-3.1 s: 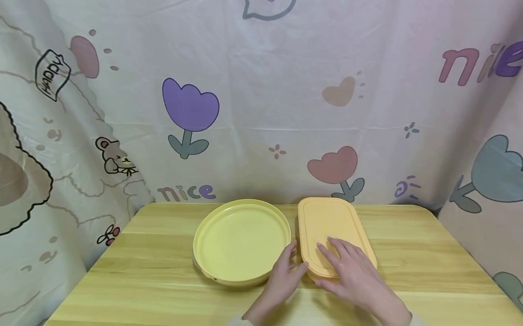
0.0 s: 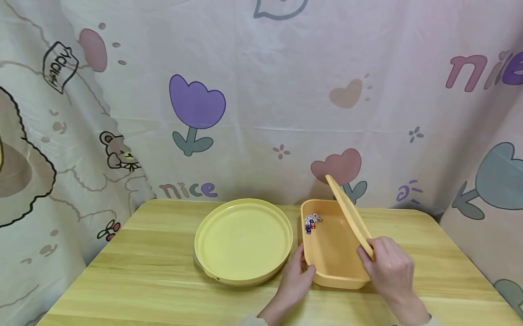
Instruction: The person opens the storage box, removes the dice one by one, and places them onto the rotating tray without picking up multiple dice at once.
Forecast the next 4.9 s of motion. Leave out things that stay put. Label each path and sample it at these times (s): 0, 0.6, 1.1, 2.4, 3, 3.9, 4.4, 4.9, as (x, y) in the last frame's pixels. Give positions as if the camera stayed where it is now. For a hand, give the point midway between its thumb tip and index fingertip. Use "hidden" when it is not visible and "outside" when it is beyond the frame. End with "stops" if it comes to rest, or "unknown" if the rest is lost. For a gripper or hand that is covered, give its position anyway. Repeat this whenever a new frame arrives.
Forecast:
orange plastic box lid: (350, 216) (373, 213) (407, 222) (393, 245) stops
left hand: (305, 256) (304, 257) (306, 257) (303, 257) (308, 250) (235, 279) (237, 284) (239, 284)
right hand: (363, 247) (394, 245) (431, 239) (430, 269) (402, 254) (384, 252) (382, 253) (379, 252)

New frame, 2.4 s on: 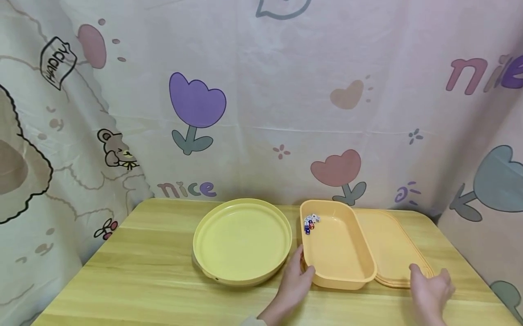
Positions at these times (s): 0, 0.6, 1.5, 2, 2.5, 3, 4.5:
left hand: (303, 258) (308, 251) (234, 280) (236, 285) (239, 285) stops
right hand: (429, 270) (400, 256) (383, 254) (381, 254) (379, 253) (361, 233) (308, 218)

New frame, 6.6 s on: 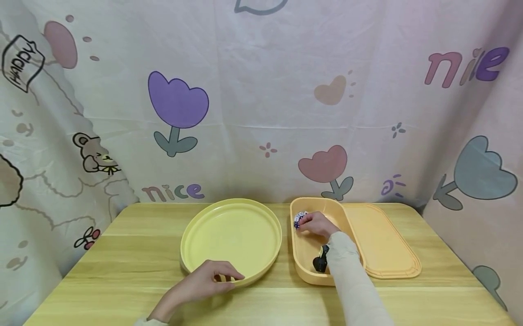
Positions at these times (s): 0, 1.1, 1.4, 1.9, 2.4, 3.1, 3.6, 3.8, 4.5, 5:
blue die: (297, 228) (298, 215) (289, 216) (275, 225) (267, 233) (263, 253) stops
right hand: (295, 231) (293, 219) (283, 220) (269, 229) (262, 236) (265, 230) (263, 233) (260, 236) (272, 205) (299, 200)

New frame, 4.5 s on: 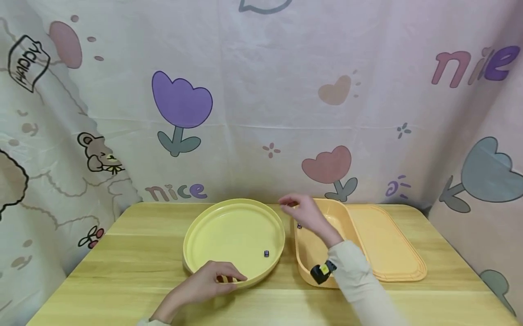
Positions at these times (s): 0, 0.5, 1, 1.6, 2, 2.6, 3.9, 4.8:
white die: (313, 218) (313, 218) (313, 218) (312, 218) (313, 214) (310, 204) (279, 225) (255, 247)
right hand: (275, 206) (303, 201) (311, 216) (310, 221) (309, 218) (306, 207) (274, 230) (248, 252)

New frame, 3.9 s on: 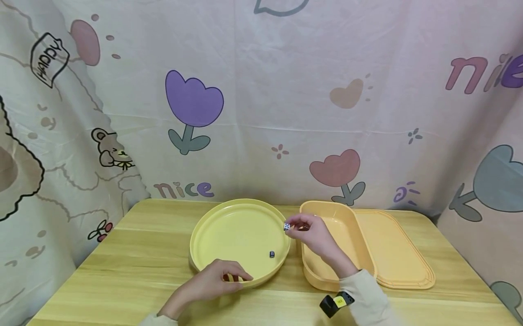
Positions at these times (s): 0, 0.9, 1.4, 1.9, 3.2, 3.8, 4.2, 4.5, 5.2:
white die: (287, 226) (262, 248) (262, 256) stops
right hand: (281, 231) (254, 252) (255, 246) (256, 245) (282, 215) (301, 212) (305, 224) (307, 232) (303, 233)

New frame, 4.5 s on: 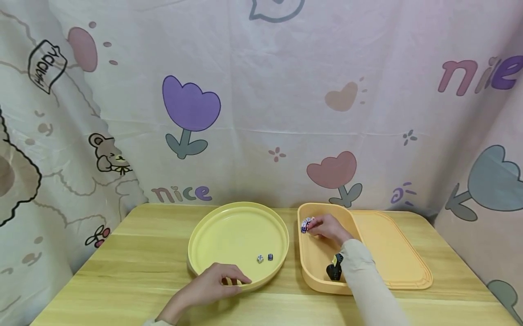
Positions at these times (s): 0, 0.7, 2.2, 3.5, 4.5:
blue die: (303, 230) (303, 232) (309, 220) (278, 230) (260, 250)
right hand: (305, 234) (301, 235) (306, 227) (273, 234) (255, 256)

